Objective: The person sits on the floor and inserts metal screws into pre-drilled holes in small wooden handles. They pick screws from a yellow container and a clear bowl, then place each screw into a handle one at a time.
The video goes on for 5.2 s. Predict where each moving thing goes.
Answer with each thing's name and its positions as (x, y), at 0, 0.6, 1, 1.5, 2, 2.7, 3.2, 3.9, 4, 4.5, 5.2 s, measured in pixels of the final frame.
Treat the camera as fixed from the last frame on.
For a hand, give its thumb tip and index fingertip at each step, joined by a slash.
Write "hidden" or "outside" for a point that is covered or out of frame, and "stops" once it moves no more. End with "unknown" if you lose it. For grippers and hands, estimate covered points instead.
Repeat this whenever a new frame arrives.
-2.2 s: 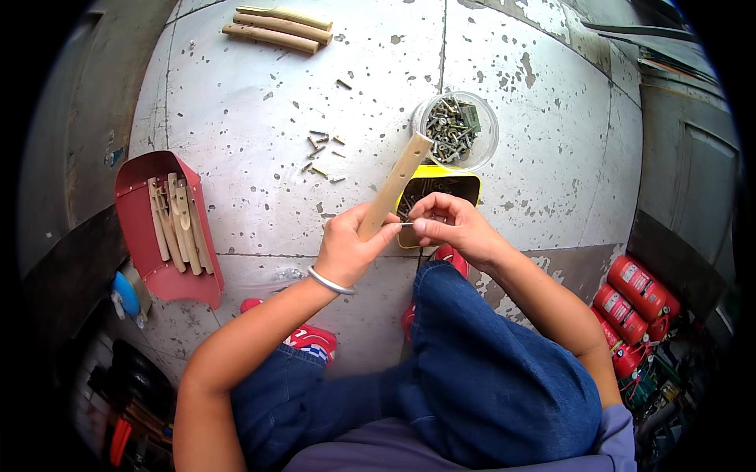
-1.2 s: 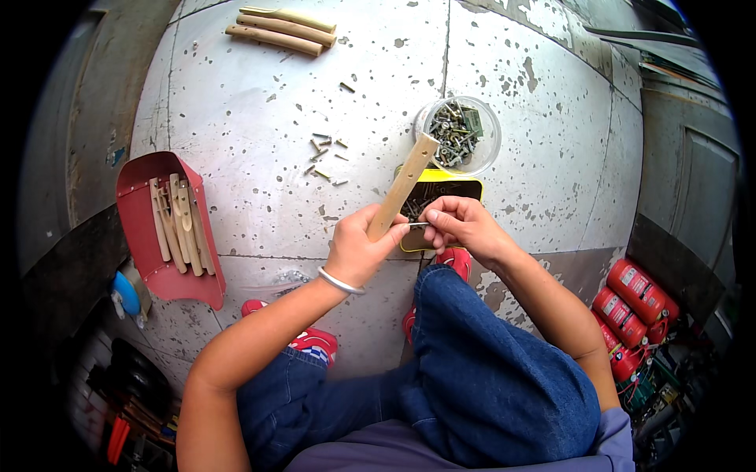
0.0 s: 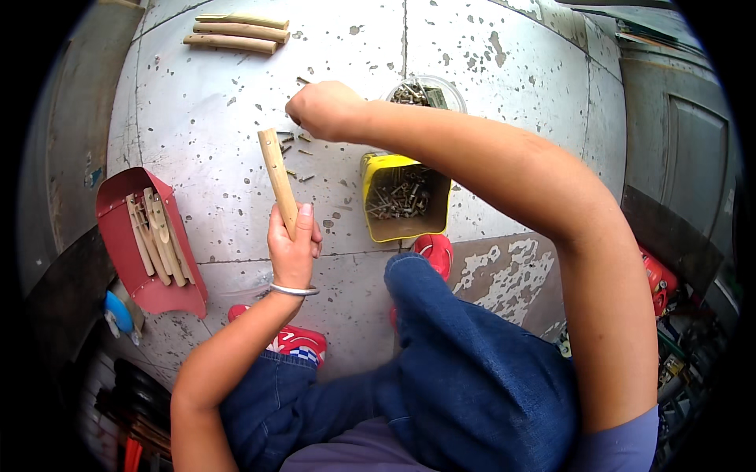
wooden handle with drilled holes: (279, 181) (300, 182) (325, 172) (323, 174) (326, 173) (320, 174) (328, 183) (308, 185) (315, 185) (323, 189) (328, 199)
left hand: (311, 205)/(306, 212) (347, 207)/(329, 205) (367, 204)/(350, 200) (365, 204)/(350, 199) (366, 201)/(352, 201) (363, 203)/(350, 201) (362, 215)/(357, 211) (340, 201)/(340, 208) (343, 201)/(343, 207) (346, 205)/(353, 205) (348, 229)/(354, 214)
right hand: (312, 119)/(308, 122) (414, 169)/(412, 166) (403, 211)/(405, 210) (403, 213)/(409, 214) (404, 192)/(405, 188) (394, 187)/(397, 188) (369, 220)/(369, 227) (391, 192)/(390, 186) (390, 190)/(391, 188) (380, 190)/(383, 191) (406, 206)/(402, 199)

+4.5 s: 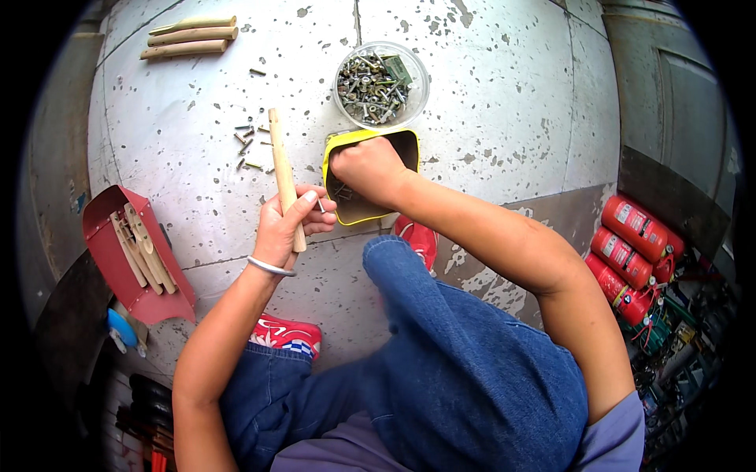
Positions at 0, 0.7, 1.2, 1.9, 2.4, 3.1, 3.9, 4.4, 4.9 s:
wooden handle with drilled holes: (286, 179) (293, 189) (297, 185) (300, 190) (285, 186) (285, 186) (313, 187) (297, 185) (300, 187)
small bunch of metal screws: (321, 206) (307, 212) (313, 205) (318, 210) (308, 205) (308, 206) hidden hidden hidden
left hand: (310, 192)/(319, 191) (314, 217)/(323, 201) (322, 213)/(330, 193) (326, 226)/(338, 200) (311, 215)/(327, 187) (314, 214)/(324, 189) (342, 229)/(341, 218) (332, 221)/(331, 213) (332, 220)/(331, 213)
right hand: (349, 172)/(353, 173) (372, 185)/(367, 178) (375, 165)/(376, 169) (375, 170)/(376, 169) (380, 171)/(378, 166) (368, 165)/(369, 168) (357, 230)/(361, 221) (352, 214)/(351, 219) (351, 224)/(355, 215)

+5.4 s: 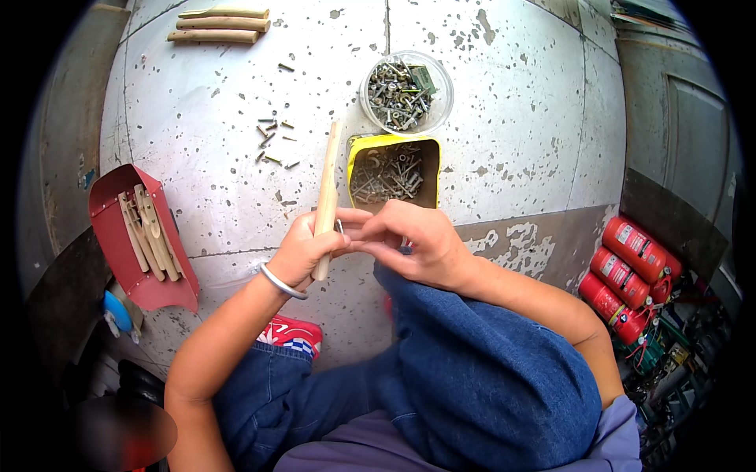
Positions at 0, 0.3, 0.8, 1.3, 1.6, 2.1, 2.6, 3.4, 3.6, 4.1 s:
wooden handle with drilled holes: (327, 201) (310, 201) (311, 197) (298, 190) (311, 192) (310, 192) (309, 191) (290, 179) (296, 186) (310, 191)
small bunch of metal screws: (340, 228) (319, 222) (323, 218) (316, 212) (329, 214) (337, 216) (329, 215) (313, 200) (323, 205) (337, 210)
silver screw: hidden hidden hidden hidden (375, 196) (345, 221) hidden hidden hidden hidden
silver screw: hidden hidden hidden hidden hidden hidden hidden hidden (362, 182) (345, 206)
left hand: (348, 233)/(363, 216) (334, 228)/(342, 216) (333, 225)/(347, 210) (323, 221)/(336, 197) (333, 227)/(354, 197) (324, 235)/(359, 195) (334, 223)/(352, 203) (315, 212)/(334, 183) (314, 228)/(342, 184) (323, 237)/(355, 192)
right hand: (367, 248)/(367, 235) (397, 188)/(389, 182) (391, 190)/(390, 187) (380, 177)/(373, 179) (387, 186)/(376, 188) (368, 228)/(360, 211) (393, 187)/(389, 165) (383, 187)/(383, 187) (371, 183)/(375, 179) (360, 193)/(367, 194)

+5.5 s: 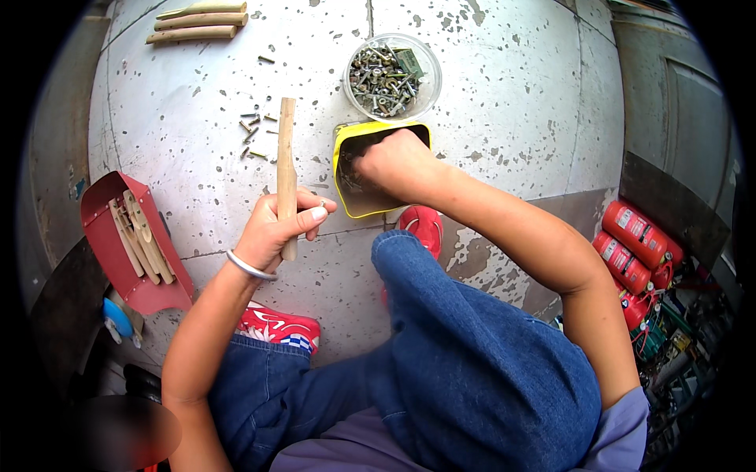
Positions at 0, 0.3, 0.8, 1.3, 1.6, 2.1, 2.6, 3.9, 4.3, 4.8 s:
wooden handle with drilled holes: (287, 177) (331, 169) (270, 162) (272, 172) (270, 176) (258, 171) (278, 171) (264, 169) stops
small bunch of metal screws: (321, 202) (352, 202) (328, 199) (302, 195) (308, 197) (295, 184) (319, 191) (305, 187) stops
silver screw: hidden hidden hidden hidden hidden hidden (346, 194) (329, 177) stops
left hand: (325, 213)/(329, 210) (357, 210)/(360, 196) (308, 185)/(317, 174) (302, 202)/(323, 170) (289, 229)/(332, 168) (280, 211)/(316, 154) (299, 226)/(340, 165) (289, 219)/(325, 160) unknown
right hand: (382, 176)/(381, 175) (384, 173)/(381, 169) (364, 178)/(368, 174) (365, 185)/(366, 187) (365, 186)/(368, 186) (364, 185)/(366, 180) (355, 204)/(355, 201) (402, 174)/(401, 170) (403, 169)/(397, 162) (375, 184)/(379, 186)

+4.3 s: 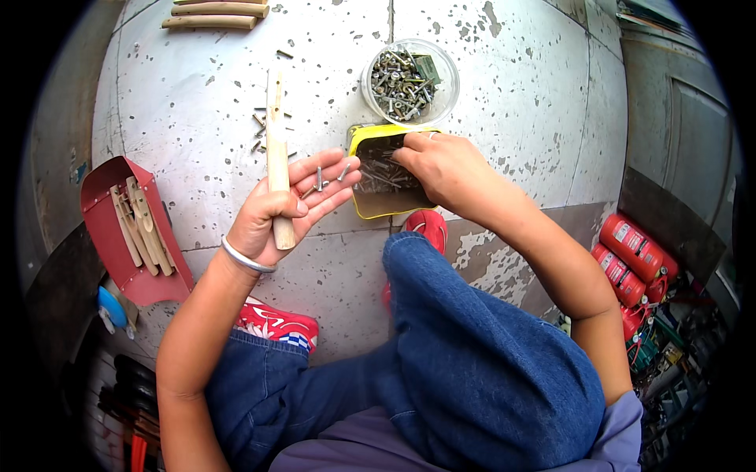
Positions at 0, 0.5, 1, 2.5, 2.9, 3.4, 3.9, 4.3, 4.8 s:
wooden handle with drilled holes: (282, 162) (284, 161) (286, 160) (280, 167) (255, 145) (228, 136) (198, 153) (328, 239) (357, 277)
small bunch of metal screws: (324, 182) (325, 180) (326, 178) (324, 180) (279, 159) (251, 147) stops
silver screw: (346, 174) (347, 173) (348, 171) (348, 173) (289, 155) hidden hidden hidden hidden
right hand: (416, 173)/(410, 165) (385, 186)/(388, 188) (403, 174)/(404, 171) (385, 188)/(389, 189) (382, 187)/(385, 185) (361, 182)/(363, 176) (292, 108)/(296, 104) (425, 188)/(428, 179) (404, 187)/(409, 184)

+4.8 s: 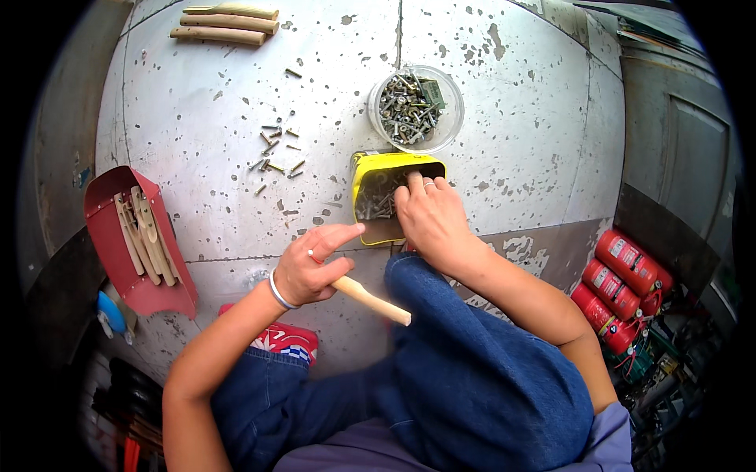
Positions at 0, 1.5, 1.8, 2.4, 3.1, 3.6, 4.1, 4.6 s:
wooden handle with drilled holes: (360, 295) (368, 284) (382, 294) (406, 224) (374, 210) (376, 210) (362, 243) (201, 237)
yellow container of screws: (399, 197) (399, 197) (404, 204) (397, 108) stops
clear plastic bowl of screws: (416, 109) (416, 109) (416, 109) (375, 11) stops
left hand: (338, 269)/(343, 263) (337, 263)/(338, 256) (349, 275)/(355, 268) (371, 212)/(383, 204) (345, 191)/(355, 180) (346, 191)/(356, 182) (340, 207)/(351, 200) (192, 276)/(199, 246)
right hand: (407, 209)/(411, 205) (395, 209)/(399, 204) (419, 198)/(426, 193) (412, 53)/(416, 55) (398, 123)/(398, 120) (394, 123)/(392, 114) (404, 174)/(395, 157) (332, 155)/(323, 153)

